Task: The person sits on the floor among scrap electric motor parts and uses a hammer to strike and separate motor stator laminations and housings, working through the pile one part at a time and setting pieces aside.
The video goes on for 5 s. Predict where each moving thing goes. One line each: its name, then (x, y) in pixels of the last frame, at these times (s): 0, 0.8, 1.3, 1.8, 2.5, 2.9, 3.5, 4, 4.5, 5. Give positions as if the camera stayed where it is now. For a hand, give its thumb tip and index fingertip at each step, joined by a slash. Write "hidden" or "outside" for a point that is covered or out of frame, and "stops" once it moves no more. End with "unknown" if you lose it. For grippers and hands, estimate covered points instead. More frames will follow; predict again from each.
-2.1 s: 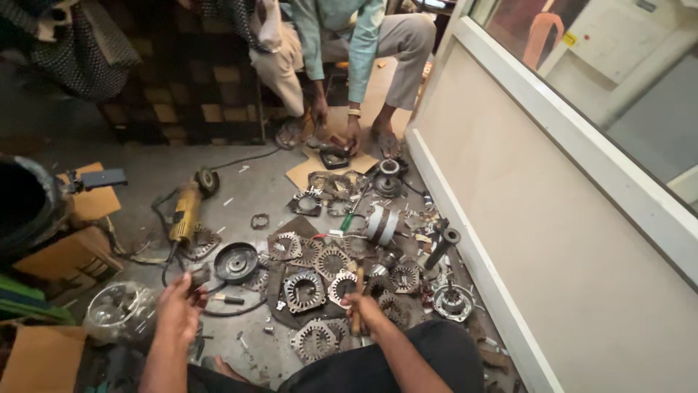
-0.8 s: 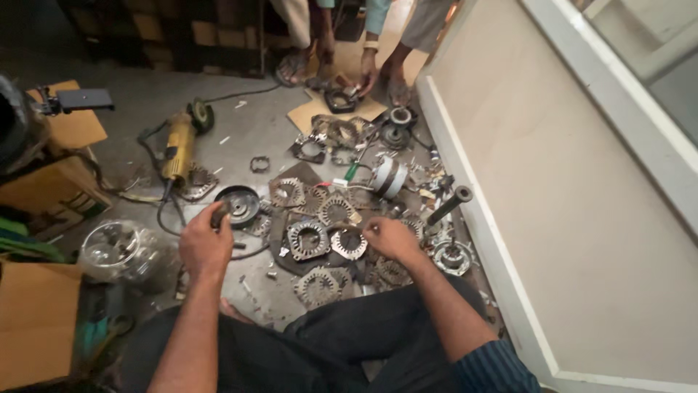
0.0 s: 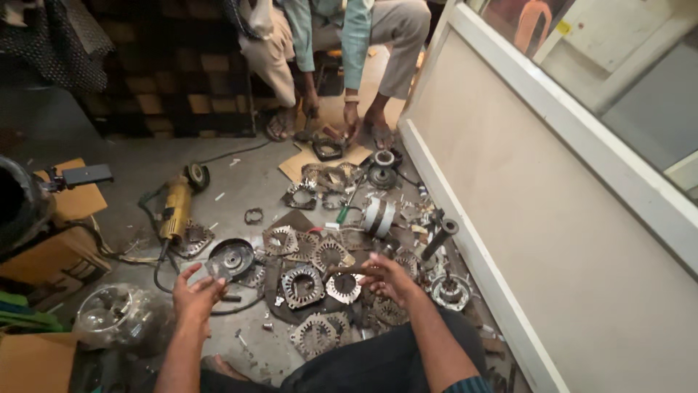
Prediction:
wooden-handled hammer: (358, 271) (391, 282) (317, 265) (317, 284) (321, 275) (311, 278) (317, 275) (318, 294) (334, 294) (318, 289)
small flat metal chisel blade: (212, 272) (218, 281) (246, 276) (269, 298) (272, 301) (273, 293) (286, 282) (287, 282) (288, 281) hidden
left hand: (225, 275)/(203, 259) (222, 271)/(215, 264) (248, 276)/(244, 269) (271, 288)/(266, 284) (271, 291)/(271, 287) (273, 285)/(268, 282) (279, 284)/(274, 274) (244, 282)/(245, 278) (249, 277)/(253, 276) (247, 274)/(256, 274)
right hand: (372, 257)/(363, 265) (345, 271)/(344, 269) (330, 283)/(336, 281) (336, 303)/(342, 299) (331, 294)/(340, 293) (327, 298)/(337, 300) (332, 294)/(343, 299) (333, 309)/(346, 312) (338, 301)/(345, 300) (337, 306)/(346, 305)

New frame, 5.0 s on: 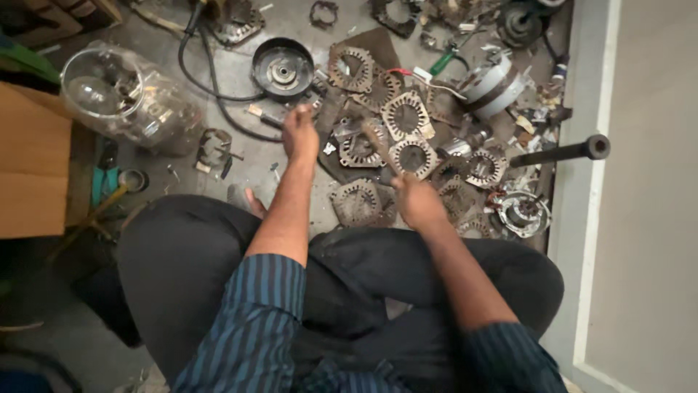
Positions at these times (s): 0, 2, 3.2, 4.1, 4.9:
wooden-handled hammer: (382, 150) (486, 163) (523, 159) (414, 123) (400, 140)
left hand: (303, 96)/(312, 98) (257, 0)/(273, 3) (305, 31)/(312, 34) (314, 91)/(308, 82) (369, 88)/(350, 56)
right hand: (399, 179)/(406, 181) (461, 192)/(457, 193) (505, 175)/(502, 178) (424, 158)/(423, 160) (399, 185)/(406, 202)

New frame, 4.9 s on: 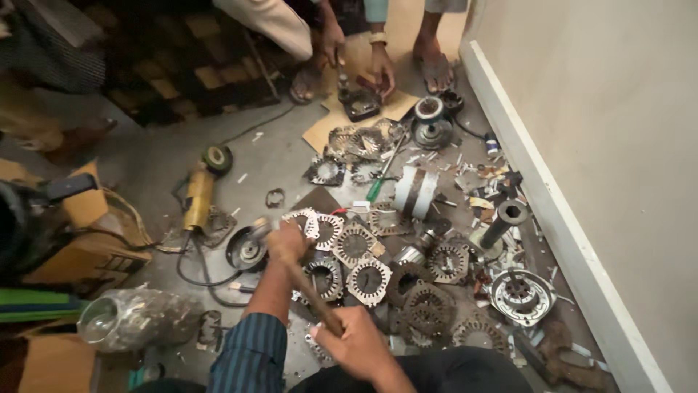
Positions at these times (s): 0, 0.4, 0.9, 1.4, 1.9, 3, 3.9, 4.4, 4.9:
wooden-handled hammer: (305, 287) (318, 270) (358, 257) (394, 243) (387, 254) (298, 283) (318, 284) (321, 296) (324, 305)
small flat metal chisel blade: hidden hidden (280, 248) (193, 302) (214, 304) (234, 302) (302, 276) (303, 279) (299, 283)
left hand: (316, 240)/(294, 224) (303, 229)/(288, 220) (280, 257)/(287, 240) (198, 313)/(189, 283) (217, 298)/(219, 279) (233, 299)/(234, 284) (295, 273)/(289, 271) (294, 280)/(289, 275) (293, 283)/(291, 276)
right hand: (313, 329)/(333, 341) (322, 318)/(344, 332) (349, 296)/(359, 313) (386, 265)/(388, 283) (362, 305)/(374, 336) (326, 319)/(332, 311) (330, 321)/(338, 322) (335, 325)/(348, 321) (341, 330)/(354, 331)

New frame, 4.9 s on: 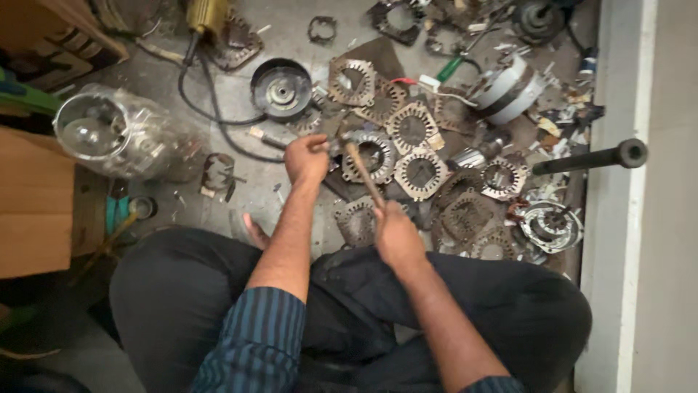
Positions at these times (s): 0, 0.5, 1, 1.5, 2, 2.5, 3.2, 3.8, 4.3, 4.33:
wooden-handled hammer: (365, 178) (380, 162) (371, 172) (372, 175) (376, 171) (403, 164) (369, 176) (377, 166) (393, 153) (393, 153)
left hand: (326, 143)/(324, 135) (320, 128)/(329, 137) (309, 121)/(330, 133) (306, 116)/(330, 130) (307, 114)/(327, 129) (305, 113)/(326, 127) (310, 112)/(323, 124) (338, 139)/(326, 135) (347, 141)/(338, 131) (347, 140)/(338, 132)
right hand: (381, 208)/(390, 212) (386, 202)/(389, 201) (384, 207)/(391, 209) (384, 209)/(394, 211) (387, 209)/(396, 208) (395, 215)/(399, 210) (379, 210)/(390, 215) (388, 201)/(390, 209) (397, 193)/(397, 206) (397, 194)/(396, 206)

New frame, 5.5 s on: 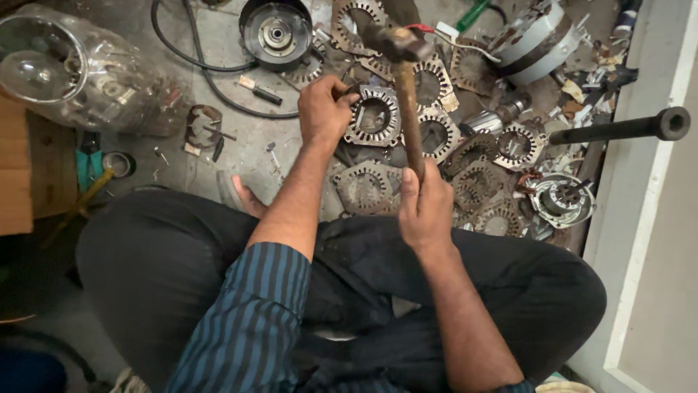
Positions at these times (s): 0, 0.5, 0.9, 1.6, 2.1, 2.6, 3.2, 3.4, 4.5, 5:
wooden-handled hammer: (409, 115) (402, 106) (419, 101) (415, 112) (431, 104) (398, 125) (410, 111) (417, 111) (398, 104) (409, 94)
right hand: (405, 169)/(409, 171) (405, 165)/(411, 170) (420, 165)/(421, 174) (419, 168)/(420, 180) (424, 166)/(426, 174) (407, 171)/(417, 177) (414, 167)/(418, 173) (417, 167)/(420, 176) (406, 160)/(409, 171) (407, 151)/(411, 163)

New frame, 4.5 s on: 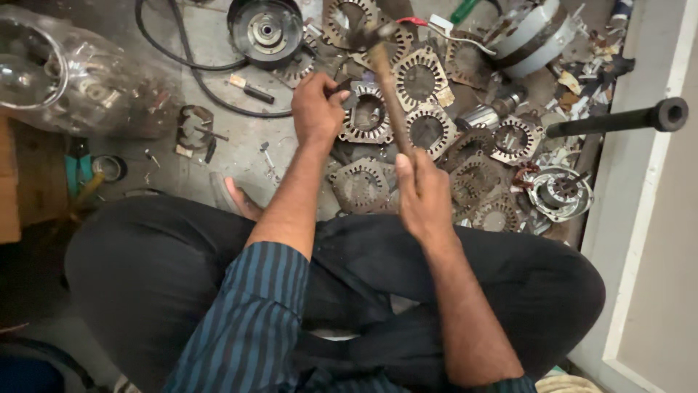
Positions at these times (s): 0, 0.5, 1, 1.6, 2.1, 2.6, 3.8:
wooden-handled hammer: (392, 100) (402, 89) (385, 121) (404, 105) (388, 122) (401, 115) (381, 119)
small flat metal chisel blade: (341, 87) (344, 90) (345, 93) (346, 93) (346, 95) (349, 100) (346, 89)

